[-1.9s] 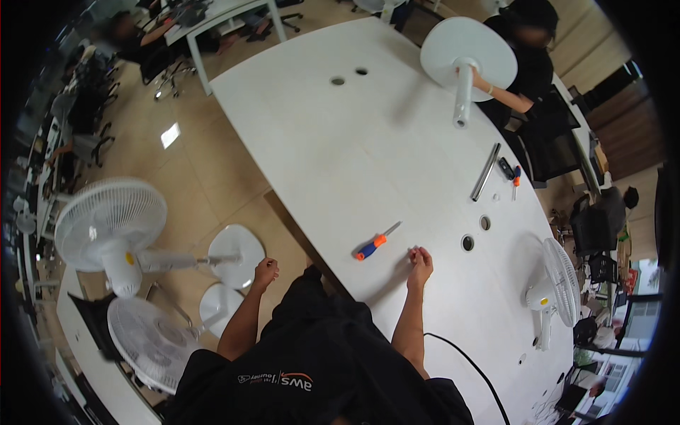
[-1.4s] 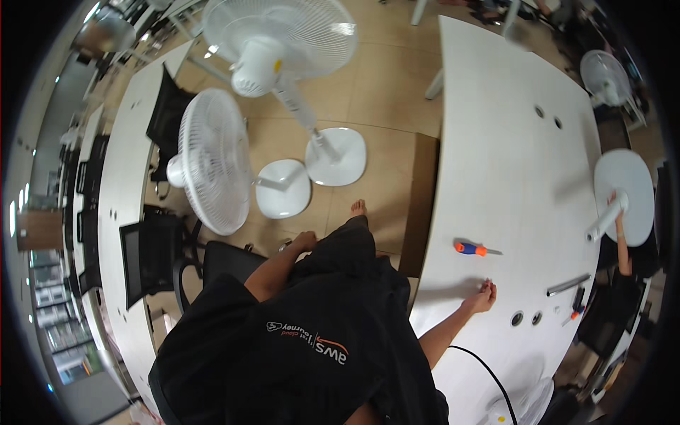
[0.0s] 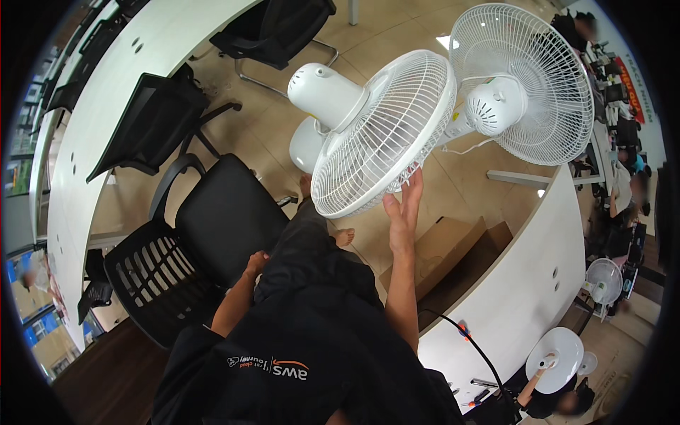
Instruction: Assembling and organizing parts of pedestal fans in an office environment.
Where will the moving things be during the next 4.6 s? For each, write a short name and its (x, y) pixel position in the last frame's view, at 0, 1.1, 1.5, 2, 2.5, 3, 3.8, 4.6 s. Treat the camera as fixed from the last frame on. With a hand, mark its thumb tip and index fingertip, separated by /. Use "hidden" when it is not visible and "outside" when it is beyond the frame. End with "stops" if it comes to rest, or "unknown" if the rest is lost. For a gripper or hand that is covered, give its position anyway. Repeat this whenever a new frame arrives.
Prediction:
white pedestal fan with bundled cord: (356, 136) (362, 149) (382, 175) (372, 149) (358, 133) (369, 149) (369, 156) (368, 158)
left hand: (268, 253)/(267, 254) (328, 119)/(346, 131) (333, 120)/(344, 124) (345, 119)/(351, 131) (346, 122)/(348, 142) (328, 135)/(333, 132) (333, 131)/(326, 138) (338, 136)/(332, 138)
right hand: (389, 193)/(418, 165) (485, 179)/(515, 202) (424, 128)/(479, 97) (318, 124)/(360, 75) (328, 125)/(352, 73) (327, 126)/(348, 72) (323, 124)/(342, 70) (316, 116)/(348, 74)

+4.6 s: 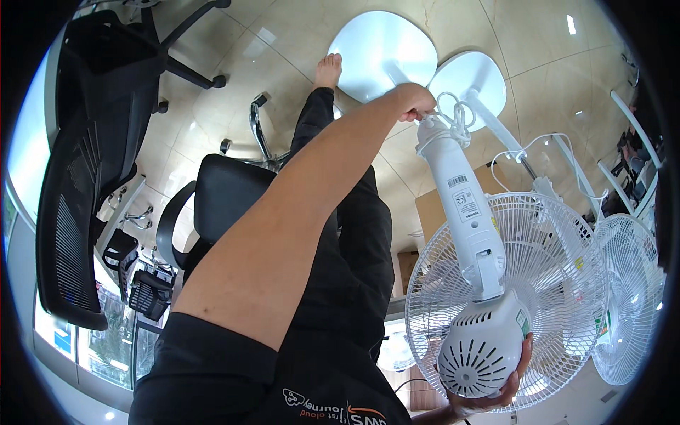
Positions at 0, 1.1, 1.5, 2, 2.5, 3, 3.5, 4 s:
left hand: (431, 115)/(423, 119) (425, 114)/(414, 135) (472, 167)/(451, 169) (465, 169)/(444, 171) (468, 169)/(459, 174) (459, 174)/(420, 162) (457, 174)/(421, 165) (465, 173)/(435, 165)
right hand: (449, 366)/(516, 370) (451, 360)/(515, 372) (449, 356)/(513, 366) (439, 362)/(514, 364) (447, 358)/(500, 366) (425, 358)/(519, 353) (427, 358)/(521, 351) (437, 358)/(515, 359)

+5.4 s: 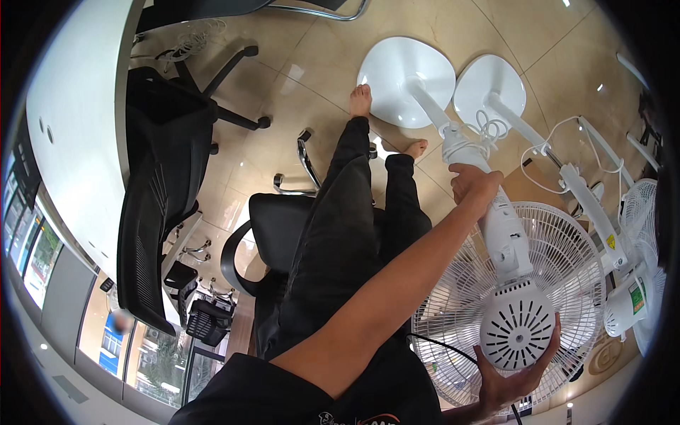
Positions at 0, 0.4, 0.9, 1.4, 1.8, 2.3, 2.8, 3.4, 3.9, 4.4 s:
left hand: (496, 181)/(447, 171) (494, 182)/(446, 169) (493, 180)/(444, 168) (449, 112)/(435, 124) (460, 130)/(438, 128) (447, 128)/(445, 124) (444, 124)/(450, 125) (445, 126)/(452, 126) (456, 132)/(436, 135) (506, 202)/(497, 206)
right hand: (485, 346)/(559, 327) (482, 343)/(557, 320) (480, 347)/(554, 326) (487, 331)/(558, 308) (509, 322)/(568, 300) (529, 304)/(579, 289) (506, 321)/(563, 305) (522, 326)/(568, 311) (502, 336)/(552, 323) (518, 323)/(566, 306)

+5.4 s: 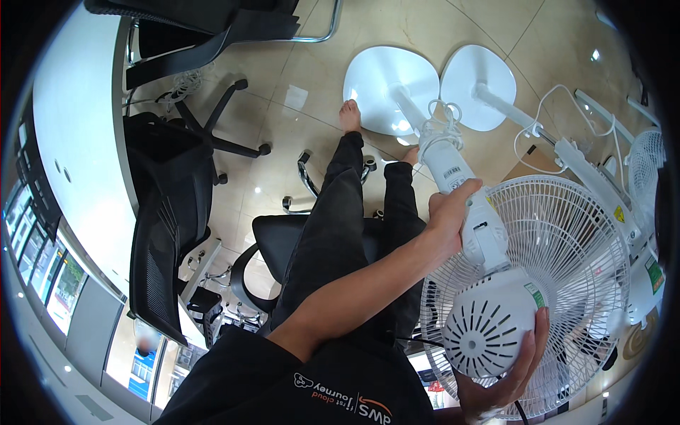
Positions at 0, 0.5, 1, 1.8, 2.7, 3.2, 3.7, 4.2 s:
white pedestal fan with bundled cord: (479, 223) (478, 232) (463, 212) (458, 182) stops
left hand: (477, 182)/(474, 191) (466, 167)/(471, 179) (438, 159)/(429, 166) (388, 233)/(380, 229) (561, 154)/(570, 135) (589, 169)/(591, 153) (586, 166)/(587, 149) (589, 171)/(592, 146)
right hand: (462, 343)/(531, 329) (489, 424)/outside outside (558, 299)/(558, 294) (517, 148)/(511, 142) (509, 117)/(500, 118) stops

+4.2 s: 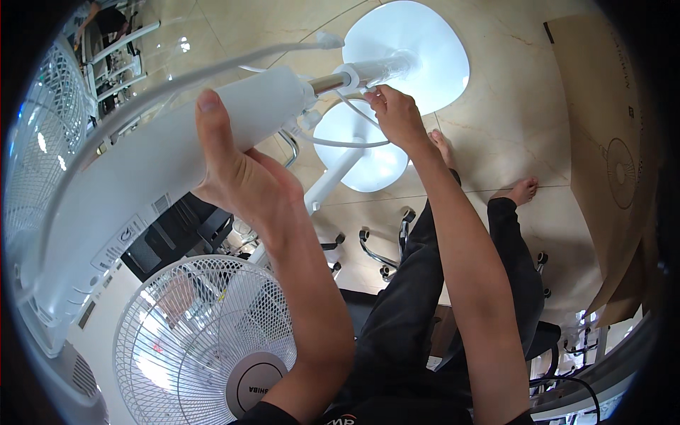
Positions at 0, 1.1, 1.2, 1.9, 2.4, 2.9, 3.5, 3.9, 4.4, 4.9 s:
white pedestal fan with bundled cord: (244, 271) (244, 271) (244, 271) (251, 245) (246, 251) (252, 227) (239, 228) (238, 241) (230, 240) (228, 252)
left hand: (213, 97)/(182, 100) (224, 90)/(190, 96) (286, 125)/(244, 138) (317, 177)/(311, 179) (314, 183)/(310, 185) (311, 175)/(304, 181) (315, 180)/(301, 181) (271, 215)/(261, 257) (263, 216)/(262, 224) (279, 225)/(257, 225)
right hand: (370, 96)/(374, 98) (406, 38)/(395, 29) (393, 45)/(383, 37) (325, 189)/(316, 189) (318, 205)/(314, 196) (347, 174)/(328, 170) (360, 152)/(344, 143) (340, 152)/(324, 145) (312, 192)/(289, 191) (313, 182)/(291, 195)

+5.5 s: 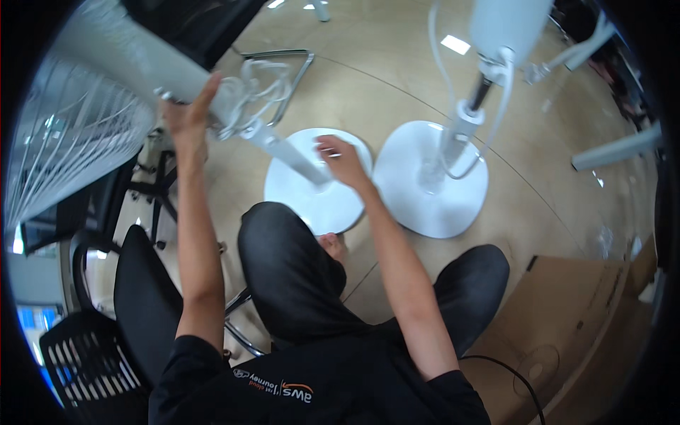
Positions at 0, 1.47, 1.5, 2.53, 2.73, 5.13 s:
white pedestal fan with bundled cord: (149, 64) (164, 71) (165, 71) (156, 77) (161, 81) (270, 142)
left hand: (224, 77)/(202, 74) (221, 102)/(214, 75) (221, 102)/(214, 74) (211, 115)/(206, 67) (210, 114)/(208, 65) unknown
right hand: (323, 150)/(319, 139) (266, 145)/(281, 145) (267, 145)/(281, 145) (279, 140)/(280, 152) (280, 145)/(282, 149) (274, 141)/(287, 152)

